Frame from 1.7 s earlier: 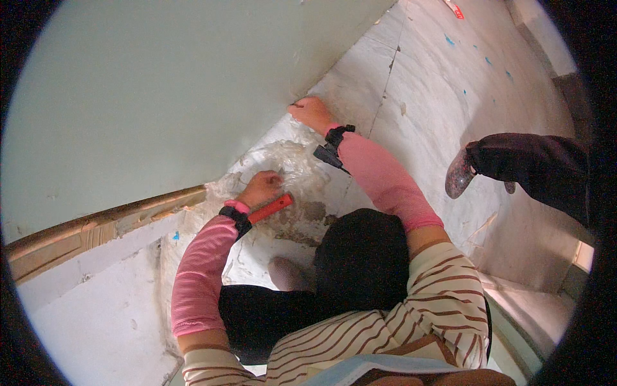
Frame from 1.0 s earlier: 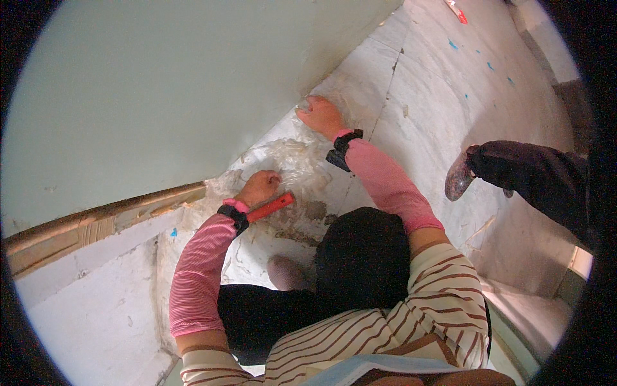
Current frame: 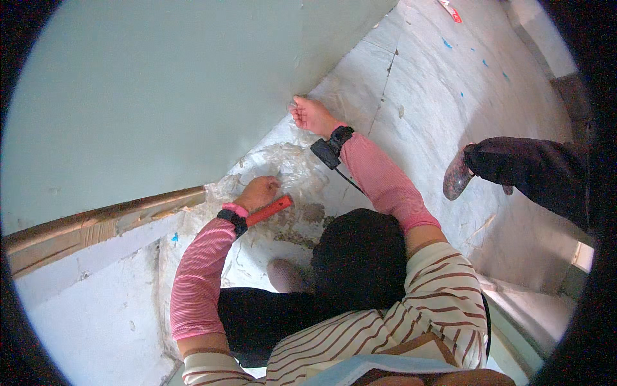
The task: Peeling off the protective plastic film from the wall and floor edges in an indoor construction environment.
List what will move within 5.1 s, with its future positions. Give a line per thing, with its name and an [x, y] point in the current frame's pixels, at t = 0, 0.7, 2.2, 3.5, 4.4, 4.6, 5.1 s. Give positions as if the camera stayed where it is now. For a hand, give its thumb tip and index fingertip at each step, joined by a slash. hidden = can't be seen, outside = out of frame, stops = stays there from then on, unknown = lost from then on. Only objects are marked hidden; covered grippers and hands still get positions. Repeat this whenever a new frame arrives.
clear protective plastic film: [294, 102] [298, 98] [297, 103] [290, 100] [292, 96] [293, 99] [290, 89]
left hand: [273, 189]/[279, 187] [274, 191]/[275, 191] [270, 193]/[270, 191] [274, 206]/[268, 199] stops
right hand: [294, 99]/[293, 107] [302, 95]/[304, 98] [298, 95]/[299, 103] [290, 88]/[288, 92] [294, 87]/[292, 91] [297, 88]/[295, 94] [289, 87]/[295, 87]

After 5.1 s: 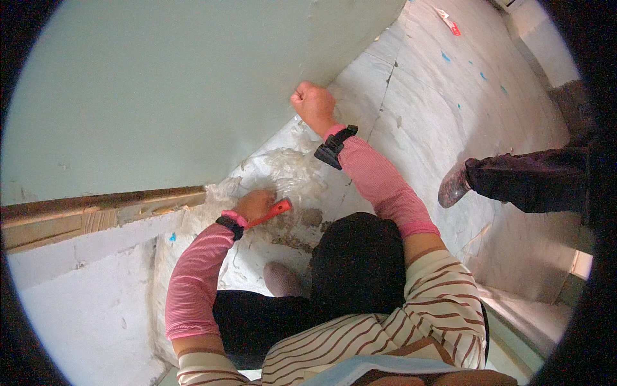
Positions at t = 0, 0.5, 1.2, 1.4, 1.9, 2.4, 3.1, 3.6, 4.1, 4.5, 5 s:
clear protective plastic film: [297, 96] [302, 98] [317, 96] [298, 105] [301, 94] [305, 92] [310, 91] [303, 91] stops
right hand: [296, 94]/[301, 95] [303, 97]/[307, 97] [316, 99]/[321, 99] [295, 110]/[302, 109] [301, 98]/[304, 96] [302, 98]/[307, 97] [310, 96]/[313, 94] [306, 89]/[300, 98] [306, 90]/[305, 91] [312, 89]/[314, 92] [310, 92]/[314, 94]

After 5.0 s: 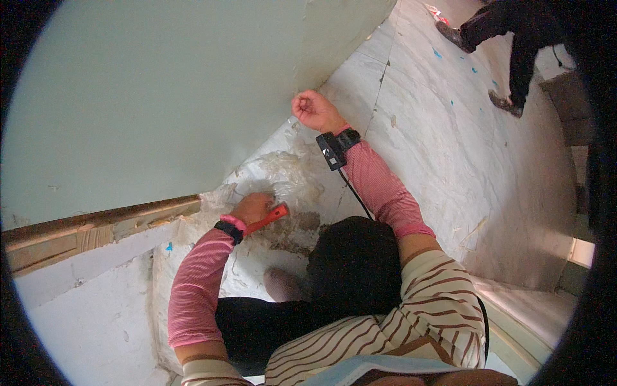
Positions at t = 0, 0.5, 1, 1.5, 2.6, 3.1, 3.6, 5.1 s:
clear protective plastic film: [296, 96] [298, 91] [296, 87] [302, 82] outside outside outside outside
left hand: [274, 211]/[268, 208] [278, 209]/[272, 205] [285, 201]/[282, 198] [262, 200]/[265, 198] [268, 176]/[273, 172] [288, 154]/[292, 155] [325, 24]/[330, 28] [323, 2]/[329, 8]
right hand: [302, 94]/[306, 96] [304, 91]/[311, 96] [300, 90]/[299, 98] [301, 82]/[302, 87] outside outside/[348, 3] [339, 1]/[339, 13] outside

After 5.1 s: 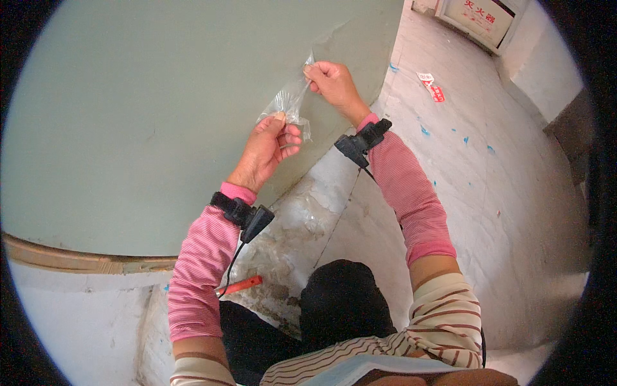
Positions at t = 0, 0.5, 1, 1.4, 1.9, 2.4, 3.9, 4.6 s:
clear protective plastic film: [292, 101] [290, 150] [306, 209] [310, 222] [293, 187] [298, 190] [295, 196] [299, 161]
left hand: [282, 115]/[288, 121] [280, 163]/[289, 167] [314, 221]/[313, 226] [308, 232]/[312, 226] [296, 190]/[303, 184] [294, 189]/[302, 186] [283, 175]/[292, 167] [280, 161]/[290, 157]
right hand: [305, 67]/[309, 81] [313, 122]/[307, 133] [303, 200]/[309, 201] [273, 139]/[282, 148] [296, 169]/[298, 179] [291, 94]/[296, 108] [305, 113]/[307, 117] [319, 138]/[322, 143]

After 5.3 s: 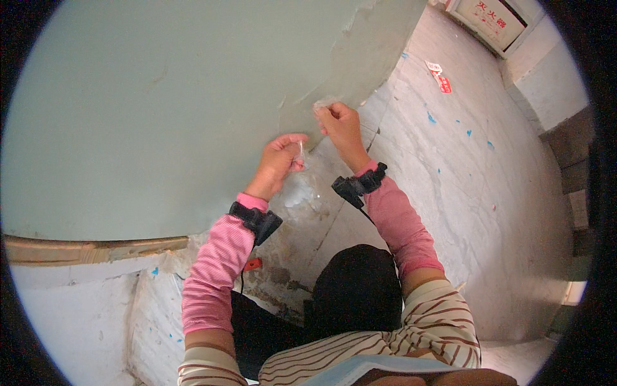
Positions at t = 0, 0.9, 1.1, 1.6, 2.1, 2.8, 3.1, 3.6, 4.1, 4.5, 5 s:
clear protective plastic film: [307, 159] [305, 162] [303, 158] [293, 160] [297, 196] [297, 187] [292, 190] [289, 113] stops
left hand: [298, 146]/[305, 140] [295, 157]/[303, 147] [295, 155]/[301, 148] [286, 156]/[292, 151] [297, 180]/[302, 163] [296, 167]/[301, 167] [289, 162]/[295, 163] [282, 133]/[292, 133] [287, 122]/[294, 119] stops
right hand: [323, 113]/[321, 121] [326, 127]/[322, 129] [312, 125]/[308, 125] [298, 151]/[297, 145] [288, 104]/[292, 105] [293, 108]/[298, 111] [286, 105]/[291, 104] [296, 109]/[296, 115] [294, 107]/[304, 105] [295, 104]/[300, 105] [296, 108]/[299, 111]

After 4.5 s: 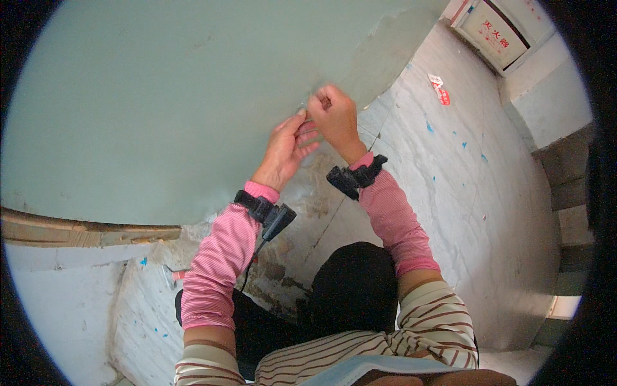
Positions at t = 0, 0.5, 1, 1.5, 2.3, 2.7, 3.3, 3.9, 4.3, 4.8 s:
clear protective plastic film: [308, 106] [309, 107] [311, 114] [311, 115] [314, 118] [311, 128] [315, 149] [319, 188] [304, 183] [303, 185]
left hand: [304, 113]/[312, 116] [305, 113]/[311, 112] [311, 129]/[316, 131] [311, 132]/[315, 134] [308, 128]/[313, 130] [313, 138]/[318, 141] [324, 164]/[326, 173] [334, 235]/[335, 234] [302, 201]/[307, 198] [291, 188]/[298, 184]
right hand: [315, 99]/[319, 100] [315, 102]/[317, 107] [315, 115]/[312, 122] [317, 115]/[317, 123] [329, 110]/[330, 121] [319, 112]/[322, 124] [320, 134]/[322, 148] [330, 177]/[325, 178] [291, 136]/[288, 145] [295, 142]/[296, 149]

